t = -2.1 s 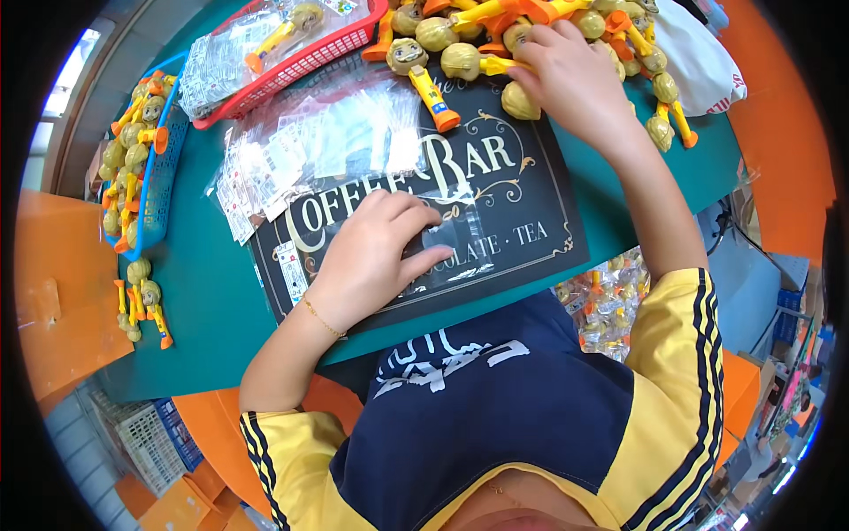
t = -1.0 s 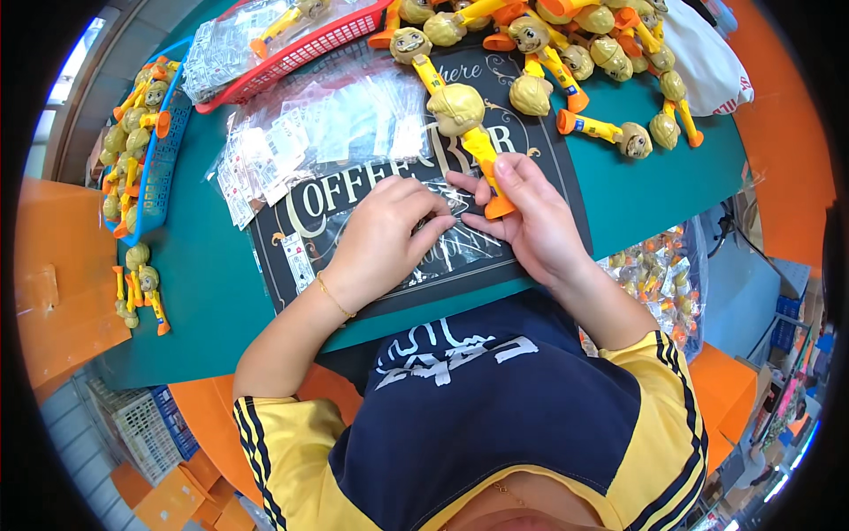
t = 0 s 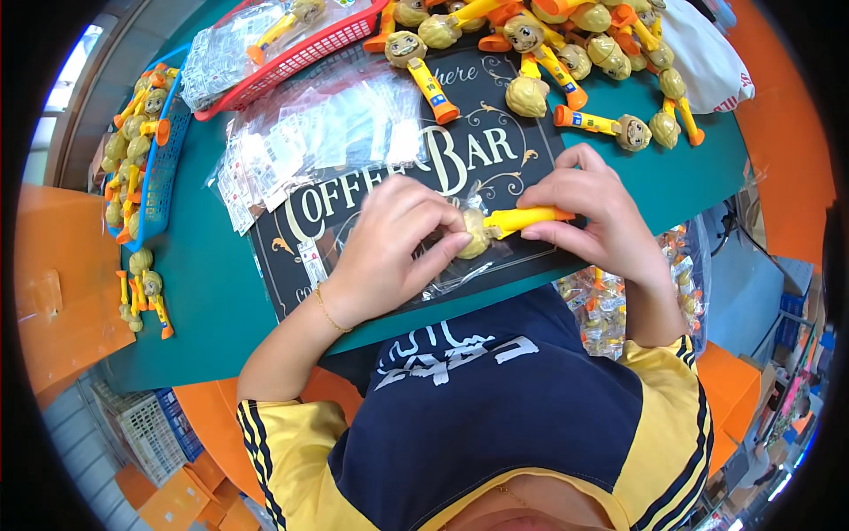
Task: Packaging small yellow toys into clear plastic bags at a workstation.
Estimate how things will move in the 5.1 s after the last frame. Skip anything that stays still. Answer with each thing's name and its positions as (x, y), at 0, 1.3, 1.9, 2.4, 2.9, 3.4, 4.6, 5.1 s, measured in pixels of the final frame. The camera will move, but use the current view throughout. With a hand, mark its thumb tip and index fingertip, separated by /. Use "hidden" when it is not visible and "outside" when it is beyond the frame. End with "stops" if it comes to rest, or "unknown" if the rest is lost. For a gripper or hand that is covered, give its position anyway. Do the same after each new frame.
yellow toy figure with orange base: (504, 222) (429, 233) (410, 269) (414, 279) (407, 274) (409, 289) (452, 270) (439, 259)
clear plastic bag with label: (431, 255) (409, 269) (400, 283) (405, 290) (400, 283) (406, 288) (446, 275) (432, 266)
left hand: (455, 241)/(452, 216) (409, 176)/(410, 174) (415, 174)/(418, 174) (426, 182)/(426, 182) (417, 172)/(418, 173) (426, 183)/(430, 185) (404, 176)/(435, 160) (366, 157)/(401, 145)
right hand: (534, 238)/(535, 205) (477, 179)/(464, 148) (459, 237)/(441, 193) (465, 258)/(441, 224) (472, 244)/(456, 214) (472, 254)/(463, 247) (587, 130)/(588, 123) (566, 254)/(562, 243)

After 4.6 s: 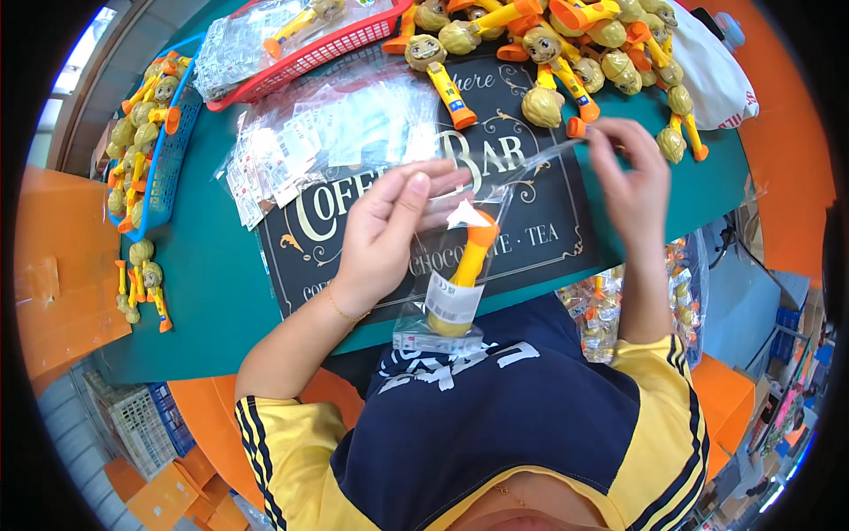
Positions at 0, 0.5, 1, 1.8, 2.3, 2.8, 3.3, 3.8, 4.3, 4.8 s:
yellow toy figure with orange base: (464, 273) (453, 263) (458, 268) (477, 263) (484, 264) (487, 267) (495, 258) (493, 261) (491, 265) (497, 258)
clear plastic bag with label: (459, 279) (446, 269) (451, 271) (469, 263) (477, 258) (479, 263) (482, 257) (480, 261) (481, 264) (487, 258)
left hand: (423, 178)/(452, 164) (386, 157)/(420, 147) (388, 169)/(422, 159) (420, 177)/(437, 160) (437, 197)/(450, 179) (424, 207)/(437, 213) (394, 159)/(438, 163) (463, 207)/(454, 191) (463, 208)/(448, 202) (449, 202)/(443, 194)
right hand: (600, 142)/(600, 136) (569, 263)/(565, 251) (566, 281)/(558, 276) (517, 194)/(519, 196) (522, 200)/(521, 188) (536, 211)/(527, 214) (549, 205)/(540, 213) (547, 210)/(539, 222) (544, 215)/(535, 225) (546, 207)/(541, 215)

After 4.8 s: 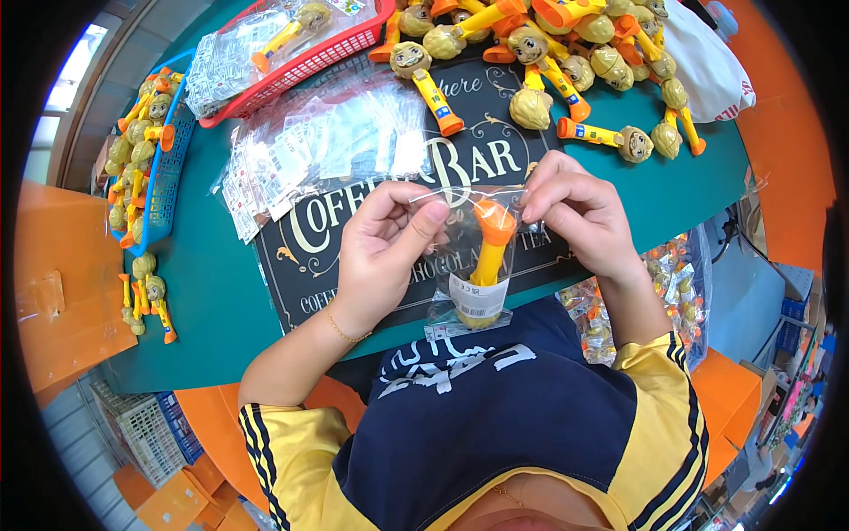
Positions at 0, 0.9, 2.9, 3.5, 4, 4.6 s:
yellow toy figure with orange base: (608, 137) (608, 137) (599, 123) (515, 191) (493, 187) (484, 193)
clear plastic bag with label: hidden hidden (446, 230) (436, 251) (447, 255) (440, 257)
left hand: (435, 211)/(430, 203) (406, 199)/(417, 193) (434, 247)/(431, 227) (460, 264)/(454, 234) (463, 246)/(455, 238) (466, 251)/(459, 232)
right hand: (535, 212)/(530, 220) (504, 215)/(501, 210) (605, 142)/(602, 112) (544, 196)/(545, 187) (522, 203)/(524, 195) (517, 210)/(516, 200)

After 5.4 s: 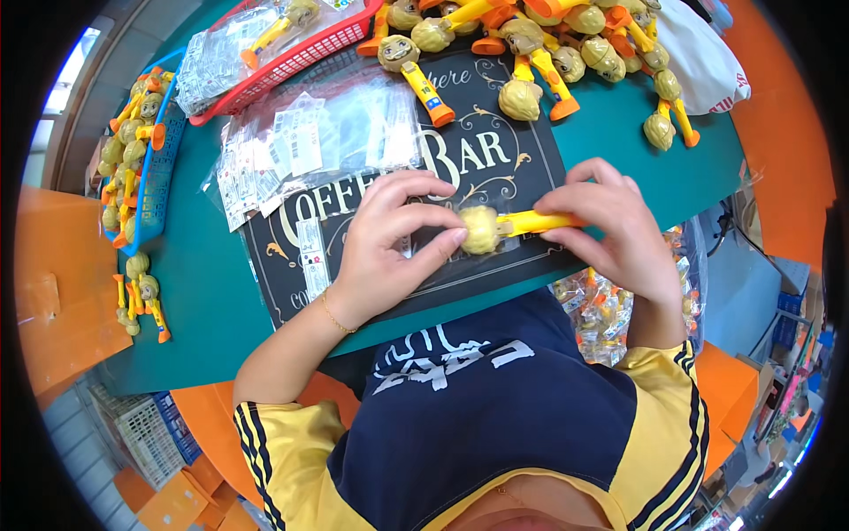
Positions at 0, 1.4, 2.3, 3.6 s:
yellow toy figure with orange base: (517, 223) (450, 228) (433, 247) (411, 281)
clear plastic bag with label: (422, 244) (403, 263) (399, 279) (399, 293)
left hand: (458, 239)/(457, 227) (450, 198)/(447, 205) (441, 186)/(442, 167) (423, 159)/(420, 163)
right hand: (559, 237)/(555, 209) (497, 220)/(486, 206) (481, 205)/(470, 188) (465, 237)/(462, 211)

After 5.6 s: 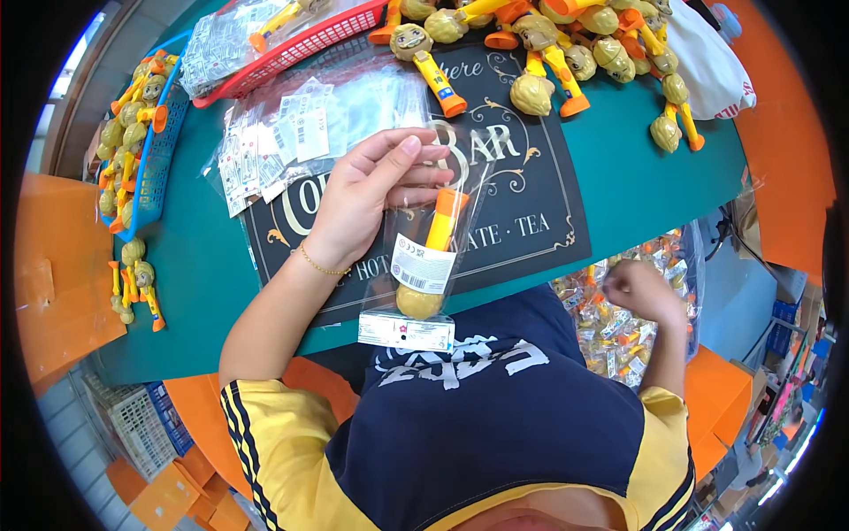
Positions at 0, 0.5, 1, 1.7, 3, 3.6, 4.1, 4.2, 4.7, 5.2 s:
yellow toy figure with orange base: (434, 252) (439, 260) (447, 251) (449, 249) (458, 243) (441, 238) (440, 240) (438, 240) (441, 243) (441, 231)
clear plastic bag with label: (424, 263) (430, 265) (439, 260) (445, 253) (450, 251) (431, 246) (431, 247) (428, 248) (432, 250) (432, 239)
left hand: (411, 140)/(435, 136) (409, 154)/(426, 140) (404, 152)/(422, 141) (423, 169)/(438, 160) (426, 178)/(438, 185) (415, 173)/(424, 136) (425, 145)/(438, 142) (439, 152)/(451, 157) (432, 164)/(441, 174) (422, 154)/(435, 159)
right hand: (610, 284)/(611, 284) (510, 201)/(506, 203) (500, 189)/(497, 189) (509, 189)/(507, 179) (533, 205)/(516, 208) (521, 208)/(504, 211) (521, 211)/(500, 213) (519, 211)/(497, 212) (521, 214)/(500, 215) (518, 198)/(513, 156)

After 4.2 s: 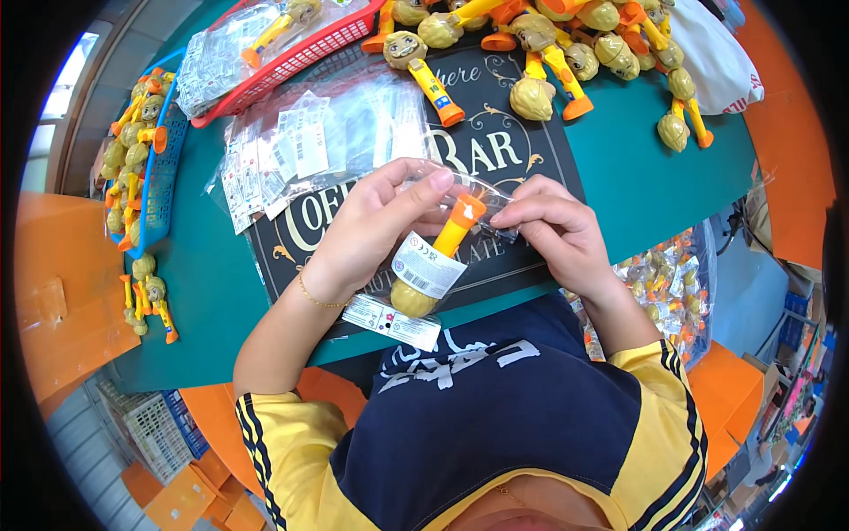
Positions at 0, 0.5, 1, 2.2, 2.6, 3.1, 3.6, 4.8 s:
yellow toy figure with orange base: (439, 255) (443, 257) (442, 245) (466, 267) (651, 291) hidden hidden hidden
clear plastic bag with label: (430, 263) (434, 265) (434, 253) (457, 274) (648, 305) hidden hidden hidden
yellow toy figure with orange base: (423, 77) (423, 77) (423, 77) (423, 77) (423, 77) (423, 77) (464, 128) (501, 248)
clear plastic bag with label: hidden hidden hidden hidden hidden (433, 256) (410, 270) (409, 291)
left hand: (436, 166)/(451, 168) (431, 177)/(442, 186) (419, 167)/(434, 171) (438, 197)/(454, 192) (346, 143)/(336, 120) (426, 274)/(428, 250) (448, 279)/(442, 255) (453, 282)/(449, 266)
right hand: (522, 221)/(500, 224) (525, 224)/(503, 227) (521, 209)/(515, 164) (511, 221)/(503, 241) (665, 292)/(674, 288) (469, 105)/(493, 102) (480, 162)/(476, 156) (542, 252)/(522, 231)

